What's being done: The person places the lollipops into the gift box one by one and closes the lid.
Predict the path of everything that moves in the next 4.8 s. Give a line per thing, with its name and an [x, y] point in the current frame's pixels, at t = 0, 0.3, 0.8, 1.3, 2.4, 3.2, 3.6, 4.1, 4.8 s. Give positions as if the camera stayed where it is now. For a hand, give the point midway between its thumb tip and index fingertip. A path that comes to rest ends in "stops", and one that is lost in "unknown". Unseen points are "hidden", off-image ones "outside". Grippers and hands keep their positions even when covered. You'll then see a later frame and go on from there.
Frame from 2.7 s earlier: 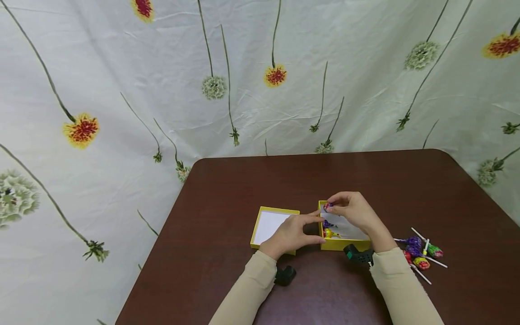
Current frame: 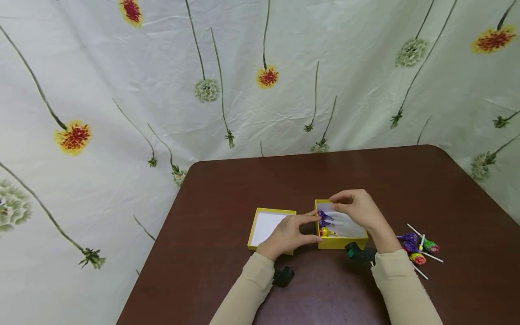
purple lollipop: [409, 237] [409, 237] [409, 237] [410, 237] [399, 227] [391, 242] [391, 242] [391, 242] [389, 238]
right hand: [321, 203] [350, 201] [388, 219] [394, 232] [385, 223] [373, 211] [375, 214] [373, 234] [374, 238]

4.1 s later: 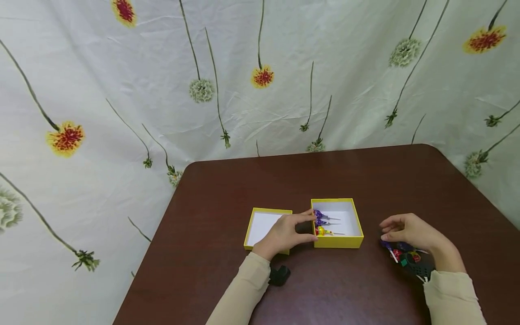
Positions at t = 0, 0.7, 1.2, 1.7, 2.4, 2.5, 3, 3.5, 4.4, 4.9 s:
purple lollipop: [385, 242] [384, 237] [380, 218] [369, 209] [338, 211] [334, 214] [323, 225] [320, 228] stops
right hand: [368, 233] [369, 237] [367, 216] [354, 207] [324, 210] [321, 214] [311, 226] [308, 230] [330, 217] [384, 221]

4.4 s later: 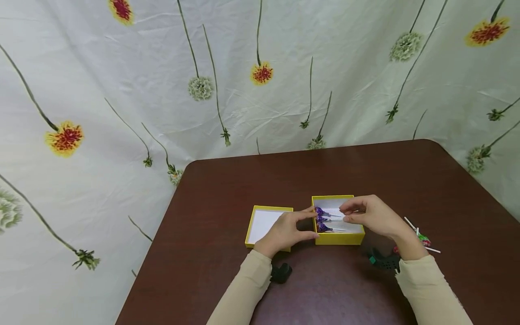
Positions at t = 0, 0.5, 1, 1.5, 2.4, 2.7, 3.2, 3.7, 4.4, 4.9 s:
green and red lollipop: [423, 239] [423, 239] [423, 239] [423, 238] [424, 236] [425, 234] [428, 229] [422, 223] [412, 214] [400, 208]
right hand: [330, 215] [385, 218] [415, 231] [413, 237] [410, 236] [412, 234] [415, 231] [406, 225] [397, 211] [387, 206]

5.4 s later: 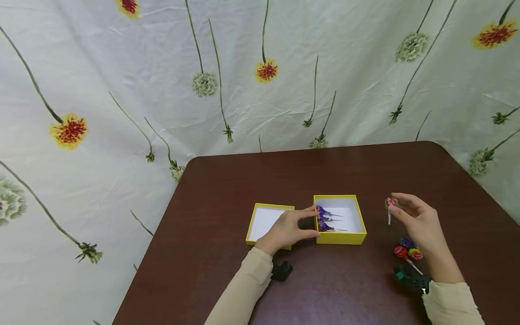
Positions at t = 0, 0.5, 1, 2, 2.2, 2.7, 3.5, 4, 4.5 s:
green and red lollipop: [391, 203] [370, 199] [351, 202] [326, 214] [325, 214] stops
right hand: [377, 200] [356, 198] [339, 200] [314, 212] [313, 214] [310, 215] [313, 210] [346, 207] [379, 225]

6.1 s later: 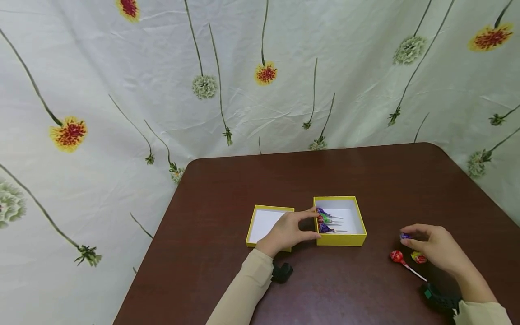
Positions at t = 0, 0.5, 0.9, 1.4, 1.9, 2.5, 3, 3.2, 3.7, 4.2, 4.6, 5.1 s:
purple lollipop: [405, 237] [397, 229] [384, 224] [373, 220] [358, 215] [343, 208] [332, 204] [329, 205] [322, 206] stops
right hand: [388, 237] [379, 229] [369, 222] [358, 217] [344, 212] [330, 206] [320, 203] [316, 202] [310, 203] [306, 204] [307, 205] [311, 202]

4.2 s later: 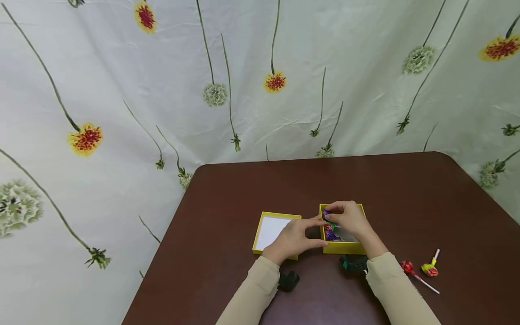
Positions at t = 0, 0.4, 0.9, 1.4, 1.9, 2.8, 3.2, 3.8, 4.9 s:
red lollipop: [409, 268] [409, 268] [409, 268] [409, 268] [409, 268] [408, 264] [408, 261] [403, 251] [375, 230]
right hand: [314, 211] [314, 212] [318, 209] [343, 212] [375, 231] [389, 260] [389, 261] [384, 249] [359, 228]

